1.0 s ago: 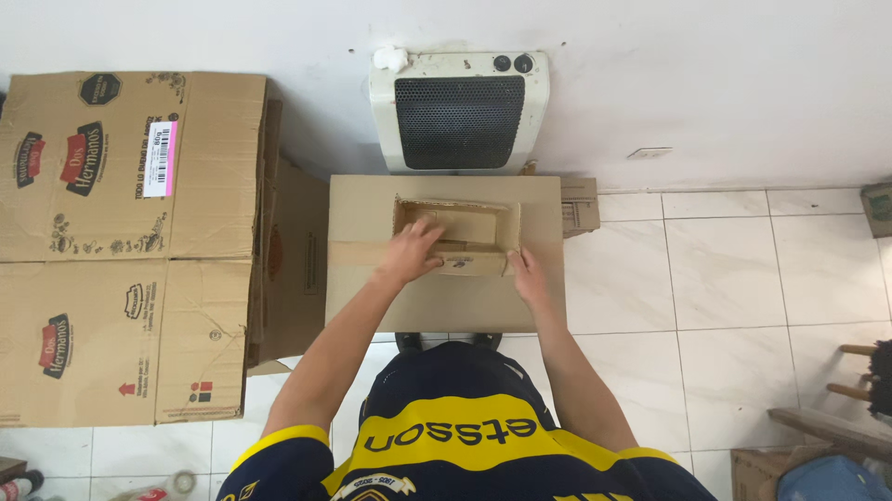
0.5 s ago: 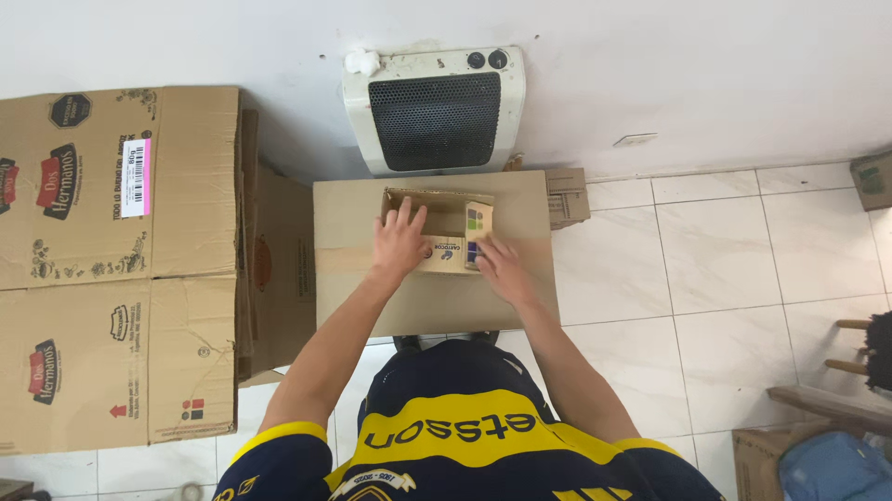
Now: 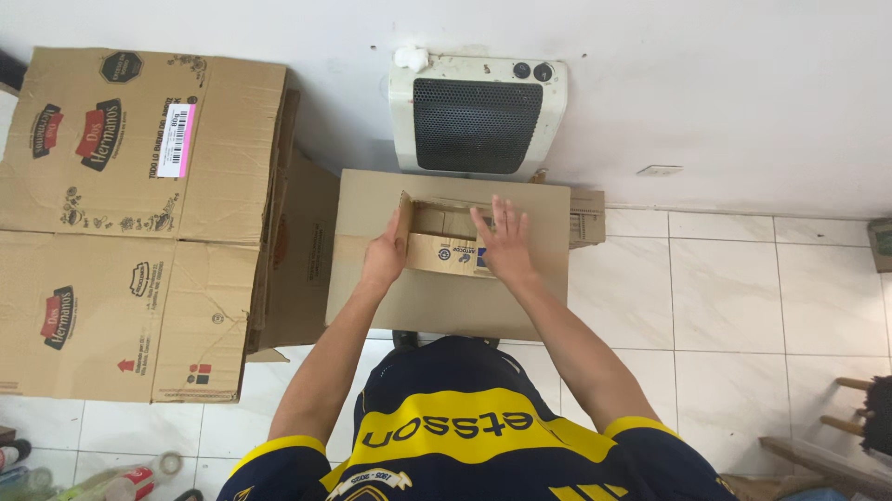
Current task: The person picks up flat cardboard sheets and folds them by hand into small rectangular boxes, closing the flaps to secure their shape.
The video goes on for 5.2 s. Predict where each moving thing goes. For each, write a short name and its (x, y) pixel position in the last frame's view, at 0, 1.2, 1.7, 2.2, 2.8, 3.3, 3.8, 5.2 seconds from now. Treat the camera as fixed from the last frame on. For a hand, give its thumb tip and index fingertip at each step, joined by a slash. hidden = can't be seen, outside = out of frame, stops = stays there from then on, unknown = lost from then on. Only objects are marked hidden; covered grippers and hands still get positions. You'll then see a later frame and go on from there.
small cardboard box with blue logos: (453, 237) (465, 238) (468, 238) (467, 237) (456, 236) (463, 240) (641, 263) (567, 219)
left hand: (399, 243)/(398, 210) (431, 246)/(426, 233) (452, 241)/(444, 232) (444, 259)/(441, 239) (430, 240)/(408, 232) (437, 242)/(418, 234) (608, 270)/(582, 252) (537, 247)/(520, 235)
right hand: (493, 246)/(474, 210) (463, 278)/(452, 254) (461, 280)/(452, 254) (458, 272)/(459, 240) (498, 243)/(515, 242) (508, 247)/(514, 251) (683, 296)/(683, 288) (596, 253)/(607, 242)

